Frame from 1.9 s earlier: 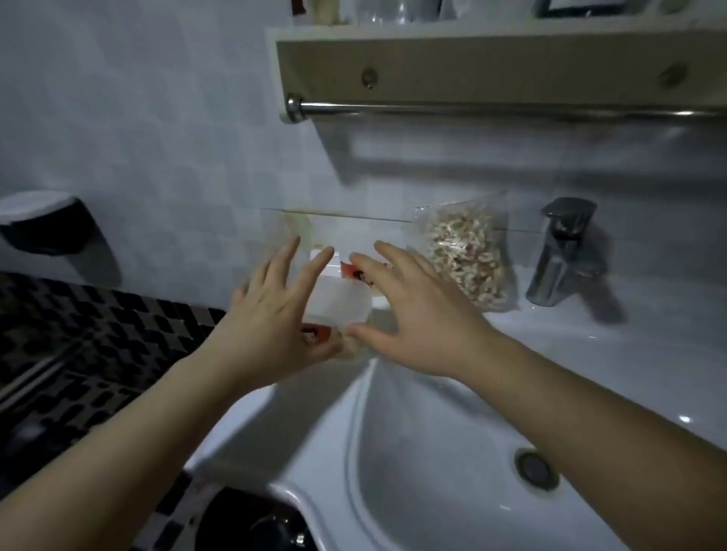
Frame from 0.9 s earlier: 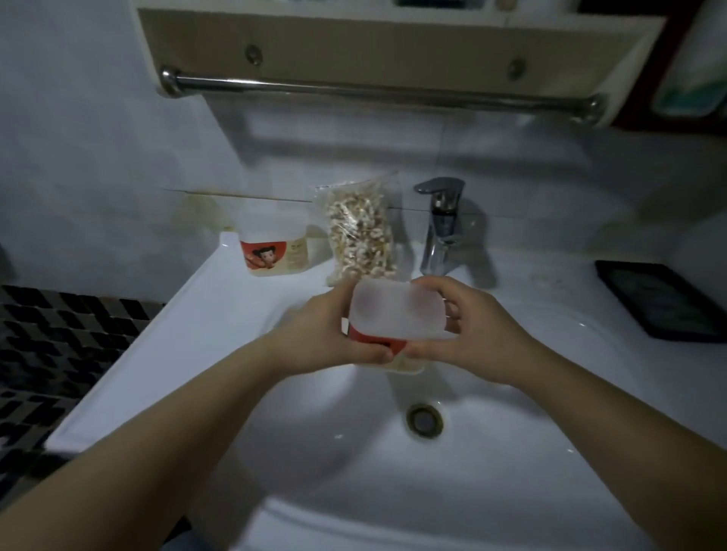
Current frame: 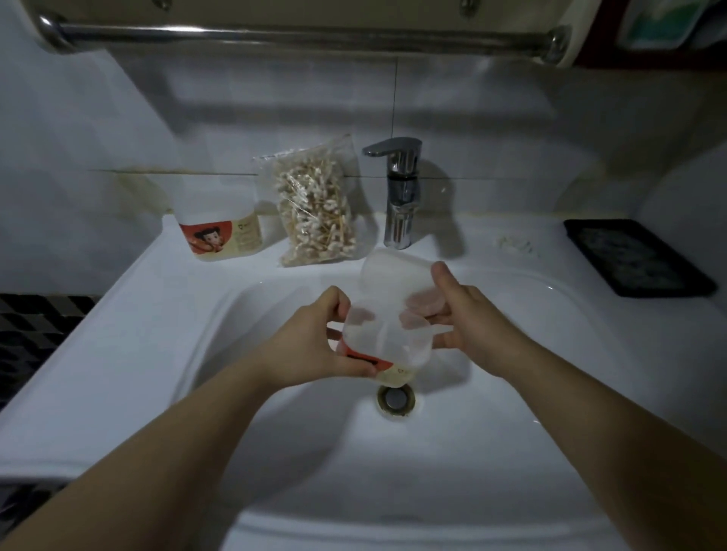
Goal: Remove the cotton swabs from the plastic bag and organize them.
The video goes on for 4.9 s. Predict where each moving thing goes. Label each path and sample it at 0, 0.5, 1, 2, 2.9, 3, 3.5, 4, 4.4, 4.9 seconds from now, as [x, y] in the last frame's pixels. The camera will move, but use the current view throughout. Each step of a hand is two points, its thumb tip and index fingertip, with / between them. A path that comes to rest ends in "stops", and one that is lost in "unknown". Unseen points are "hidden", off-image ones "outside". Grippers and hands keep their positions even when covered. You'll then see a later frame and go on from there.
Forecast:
translucent plastic box with red and cream label: [386, 344] [381, 351] [380, 371] [384, 397] stops
clear plastic bag of cotton swabs: [314, 206] [314, 206] [314, 206] [308, 198] [434, 298] [452, 310] [470, 358] [477, 373] [474, 377] [473, 385]
left hand: [374, 371]/[347, 324] [379, 378]/[376, 313] [376, 403]/[363, 335] [279, 215]/[283, 210] [373, 257]/[387, 278] [398, 263]/[413, 287] [424, 323]/[434, 339] [439, 326]/[432, 347] [437, 333]/[439, 343] [447, 345]/[440, 348]
right hand: [431, 265]/[407, 303] [424, 283]/[410, 319] [400, 339]/[411, 319] [284, 228]/[324, 189] [431, 349]/[442, 269] [452, 365]/[456, 284] [476, 395]/[461, 325] [464, 322]/[451, 316] [424, 319]/[444, 328] [447, 332]/[450, 344]

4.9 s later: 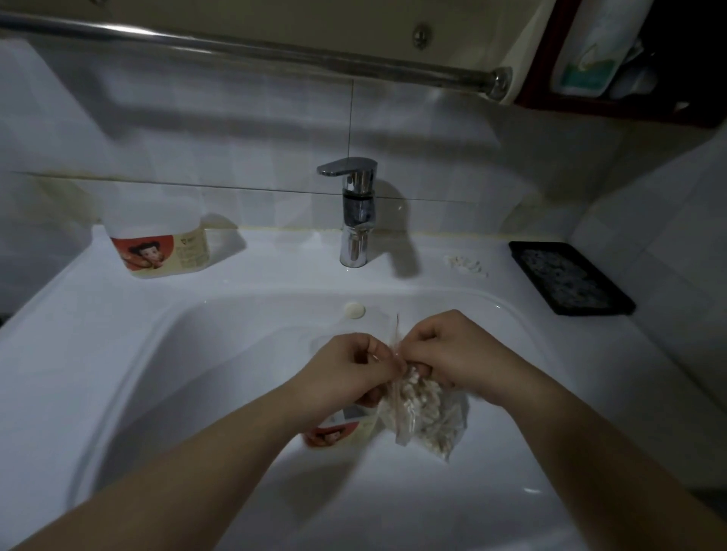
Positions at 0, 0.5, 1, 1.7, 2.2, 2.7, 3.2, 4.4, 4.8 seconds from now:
clear plastic bag of cotton swabs: [426, 407] [424, 407] [424, 408] [406, 388] [404, 386] [402, 403] [392, 393] stops
bundle of cotton swabs: hidden hidden hidden hidden hidden hidden [394, 333] [361, 307] [345, 292]
left hand: [401, 366]/[394, 370] [394, 366]/[392, 373] [387, 356]/[389, 370] [363, 342]/[356, 337] [348, 345]/[351, 342] [368, 342]/[388, 327] [367, 336]/[387, 309] [362, 318]/[377, 325] [346, 294]/[360, 316]
right hand: [401, 354]/[403, 366] [398, 350]/[400, 364] [394, 349]/[401, 362] [418, 332]/[423, 339] [445, 340]/[439, 328] [386, 361]/[382, 339] [396, 332]/[386, 332] [390, 304]/[377, 283] [378, 392]/[364, 364]

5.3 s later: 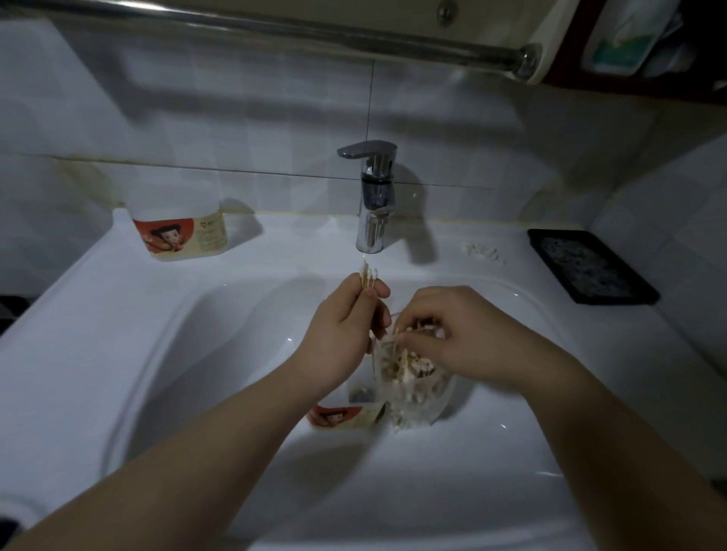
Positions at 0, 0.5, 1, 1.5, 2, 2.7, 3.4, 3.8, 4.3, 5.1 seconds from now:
bundle of cotton swabs: [368, 281] [373, 285] [387, 298] [337, 266] [375, 288] [383, 297] [386, 290] [378, 300] [377, 309] [366, 310]
left hand: [369, 288]/[387, 297] [370, 288]/[393, 296] [384, 301]/[393, 318] [337, 266]/[353, 280] [388, 281]/[394, 308] [394, 291]/[396, 322] [391, 293]/[412, 307] [388, 298]/[406, 307] [393, 304]/[395, 318] [384, 331]/[371, 329]
right hand: [397, 334]/[392, 334] [412, 291]/[410, 296] [407, 297]/[401, 281] [426, 282]/[420, 261] [403, 304]/[390, 287] [406, 289]/[398, 271] [398, 279]/[393, 255] [367, 356]/[367, 255] [360, 368]/[361, 255] [403, 367]/[387, 340]

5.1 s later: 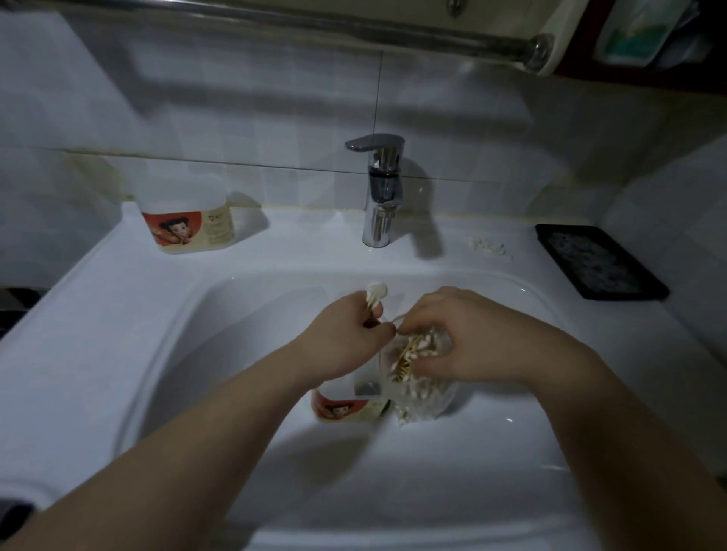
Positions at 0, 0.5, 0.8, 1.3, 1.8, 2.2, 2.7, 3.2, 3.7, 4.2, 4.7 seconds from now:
clear plastic bag of cotton swabs: [417, 373] [416, 371] [414, 363] [419, 378] [419, 378] [419, 378] [419, 378] [425, 373] [406, 369] [408, 376] [422, 391]
bundle of cotton swabs: [373, 303] [367, 298] [359, 293] [370, 289] [359, 278] [364, 282] [349, 272] [378, 306] [357, 287] [371, 287] [369, 289]
left hand: [390, 325]/[378, 322] [389, 317]/[376, 310] [380, 291]/[371, 302] [409, 296]/[387, 297] [370, 280]/[376, 267] [380, 271]/[397, 293] [365, 269]/[365, 279] [397, 337]/[387, 333] [378, 284]/[370, 310] [400, 284]/[398, 297] [393, 297]/[388, 305]
right hand: [410, 360]/[393, 334] [413, 343]/[400, 345] [410, 307]/[407, 312] [409, 284]/[405, 281] [409, 276]/[399, 267] [381, 308]/[380, 258] [407, 382]/[388, 346] [423, 324]/[409, 323] [428, 288]/[421, 282] [429, 269]/[423, 262] [444, 258]/[439, 246]

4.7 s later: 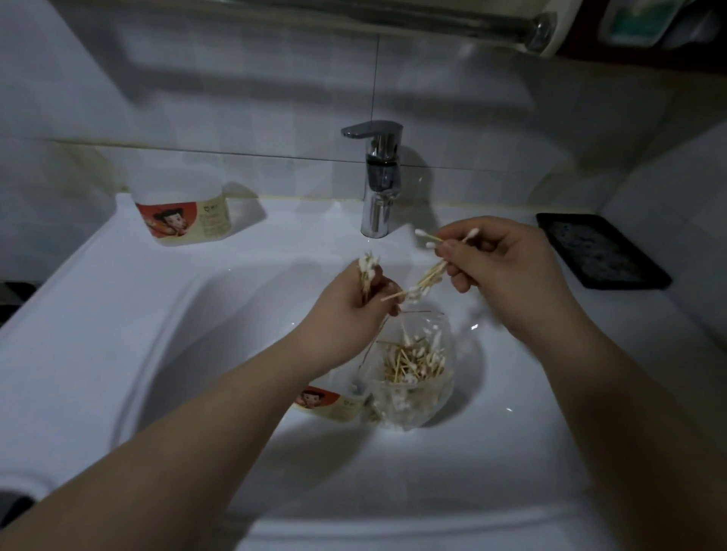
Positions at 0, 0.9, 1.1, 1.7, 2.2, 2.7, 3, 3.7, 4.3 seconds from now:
bundle of cotton swabs: [367, 279] [365, 271] [370, 272] [362, 268] [363, 273] [373, 273] [364, 267] [374, 273] [375, 296]
left hand: [391, 288]/[386, 295] [400, 268]/[417, 283] [401, 275]/[399, 297] [381, 260]/[380, 289] [392, 284]/[400, 283] [390, 272]/[407, 292] [378, 268]/[379, 286] [398, 274]/[410, 281] [399, 276]/[400, 290]
right hand: [443, 247]/[438, 235] [418, 263]/[412, 254] [420, 261]/[412, 250] [443, 244]/[438, 231] [410, 278]/[402, 265] [435, 256]/[432, 242] [448, 253]/[447, 239] [422, 264]/[419, 242] [372, 363]/[377, 242]

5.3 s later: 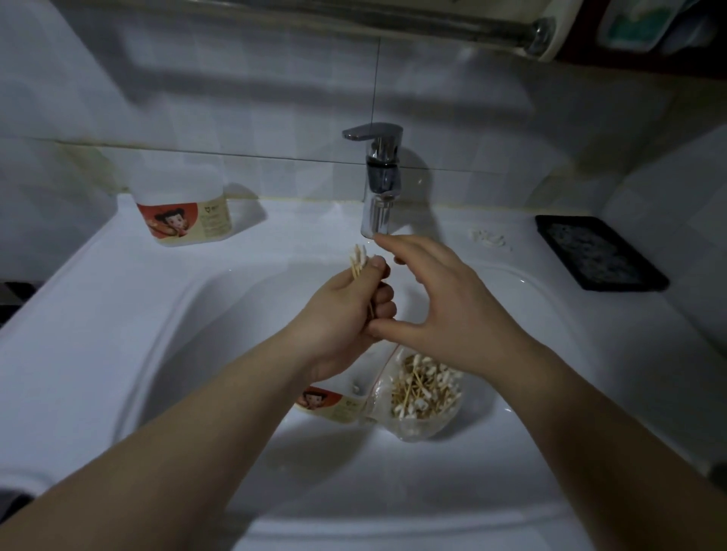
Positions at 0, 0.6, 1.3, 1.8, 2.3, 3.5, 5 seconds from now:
bundle of cotton swabs: [363, 278] [383, 307] [348, 281] [361, 280] [376, 285] [383, 294] [365, 277]
left hand: [381, 257]/[389, 278] [402, 280]/[399, 301] [375, 282]/[372, 286] [380, 276]/[380, 295] [403, 286]/[399, 302] [406, 307]/[407, 326] [389, 260]/[394, 290]
right hand: [369, 324]/[375, 232] [377, 346]/[365, 253] [416, 373]/[395, 350] [396, 340]/[395, 340] [415, 295]/[420, 302] [441, 281]/[432, 280] [439, 296]/[430, 295]

